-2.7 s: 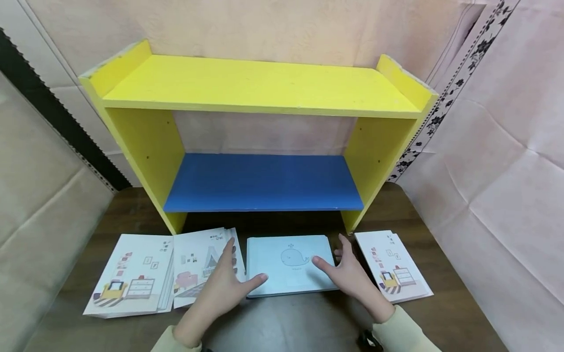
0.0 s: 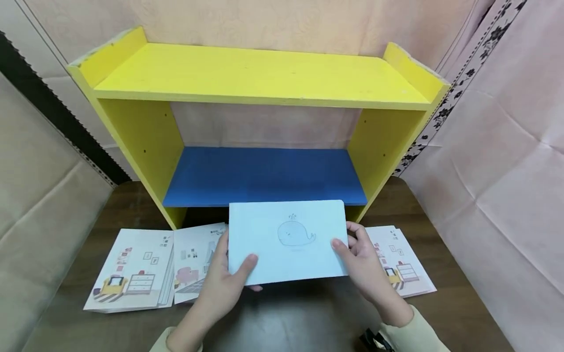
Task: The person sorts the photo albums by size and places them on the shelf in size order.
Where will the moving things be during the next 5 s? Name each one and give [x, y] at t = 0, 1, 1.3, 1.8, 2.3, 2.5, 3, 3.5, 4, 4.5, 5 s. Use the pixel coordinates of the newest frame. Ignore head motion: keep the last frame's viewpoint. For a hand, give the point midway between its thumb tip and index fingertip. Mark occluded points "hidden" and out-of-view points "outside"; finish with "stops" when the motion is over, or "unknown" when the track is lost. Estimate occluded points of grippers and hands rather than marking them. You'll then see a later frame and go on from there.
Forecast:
light blue whale album stack: [288, 242] [286, 170] [286, 155] [285, 140] [289, 115] [291, 103] [289, 83] [290, 75] stops
left hand: [247, 241] [222, 187] [220, 182] [216, 170] [214, 130] [216, 110] [227, 89] [230, 82] [209, 101] [203, 199] [185, 233]
right hand: [335, 233] [338, 199] [340, 185] [346, 172] [369, 143] [368, 126] [359, 97] [355, 88] [363, 111] [314, 202] [282, 238]

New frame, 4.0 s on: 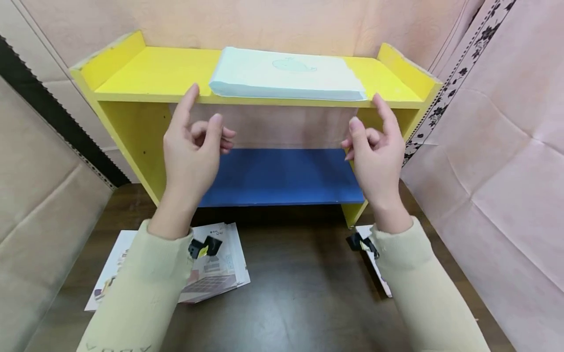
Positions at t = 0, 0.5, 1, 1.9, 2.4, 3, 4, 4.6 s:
tower-cover album stack: [214, 262] [214, 262] [214, 262] [213, 256] [211, 256] [215, 258] [229, 263] [230, 243]
left hand: [209, 100] [203, 198] [185, 232] [187, 253] [190, 256] [193, 256] [205, 257] [209, 251]
right hand: [358, 109] [312, 200] [282, 236] [257, 259] [251, 260] [250, 261] [254, 270] [255, 250]

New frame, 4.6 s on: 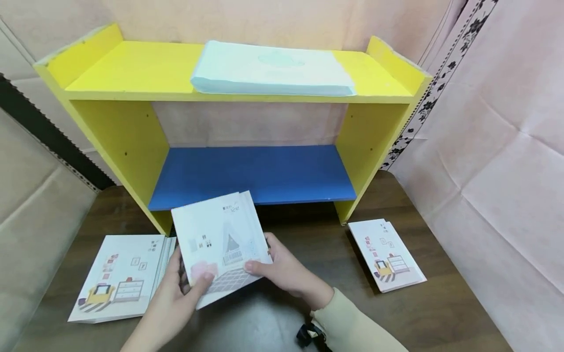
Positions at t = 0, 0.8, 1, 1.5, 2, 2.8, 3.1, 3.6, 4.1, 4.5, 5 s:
tower-cover album stack: [219, 246] [203, 207] [194, 195] [186, 183] [188, 171] stops
armchair-cover album stack: [386, 255] [386, 255] [386, 255] [386, 255] [386, 255] [386, 255] [386, 255] [386, 255] [379, 254] [376, 255] [374, 257]
left hand: [198, 254] [185, 227] [175, 216] [176, 205] [181, 204] [214, 226] [244, 240] [280, 252] [316, 263] [322, 269] [347, 270]
right hand: [246, 252] [219, 232] [213, 220] [204, 212] [203, 207] [261, 226] [292, 236] [348, 236] [382, 236] [384, 242] [384, 242]

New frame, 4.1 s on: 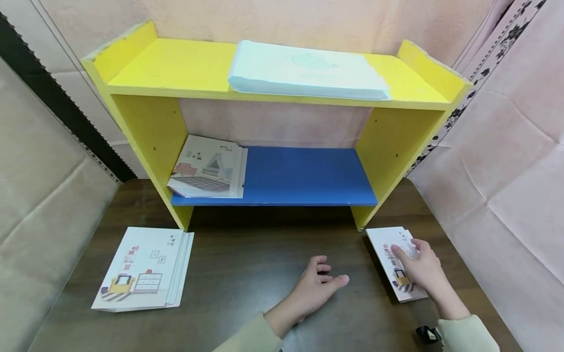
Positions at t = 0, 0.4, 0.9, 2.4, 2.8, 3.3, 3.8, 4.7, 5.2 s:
armchair-cover album stack: [399, 262] [395, 263] [393, 265] [350, 253] [328, 240] [299, 220] [288, 208] [265, 189] [264, 181]
left hand: [334, 268] [339, 274] [365, 277] [333, 272] [318, 257] [290, 236] [270, 220] [242, 208] [246, 203]
right hand: [402, 244] [403, 250] [403, 250] [368, 235] [347, 224] [324, 237] [309, 238] [284, 214] [282, 210]

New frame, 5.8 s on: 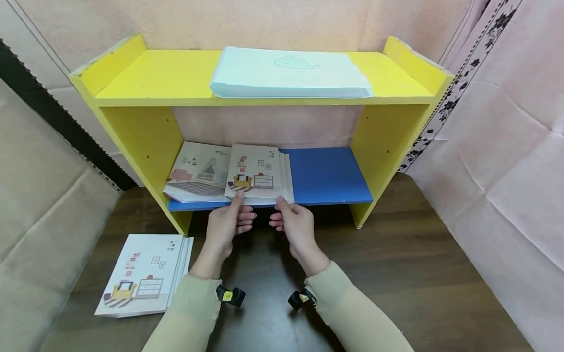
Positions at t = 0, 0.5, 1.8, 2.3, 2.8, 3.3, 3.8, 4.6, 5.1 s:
armchair-cover album stack: [146, 274] [146, 274] [149, 273] [158, 276] [174, 281] [212, 275] [232, 272] [289, 234] [300, 225]
left hand: [244, 202] [245, 206] [139, 255] [143, 260] [162, 263] [193, 258] [206, 260] [274, 258] [284, 245]
right hand: [274, 203] [272, 207] [202, 258] [200, 262] [209, 264] [227, 252] [249, 244] [304, 213] [316, 211]

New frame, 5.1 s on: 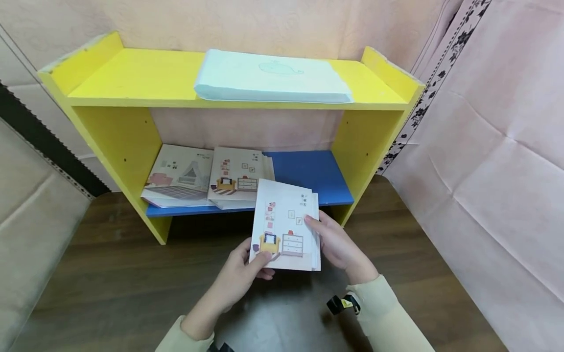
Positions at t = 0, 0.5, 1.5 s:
armchair-cover album stack: [285, 226] [292, 207] [294, 183]
left hand: [269, 247] [277, 227] [281, 204]
right hand: [300, 212] [309, 228] [307, 207]

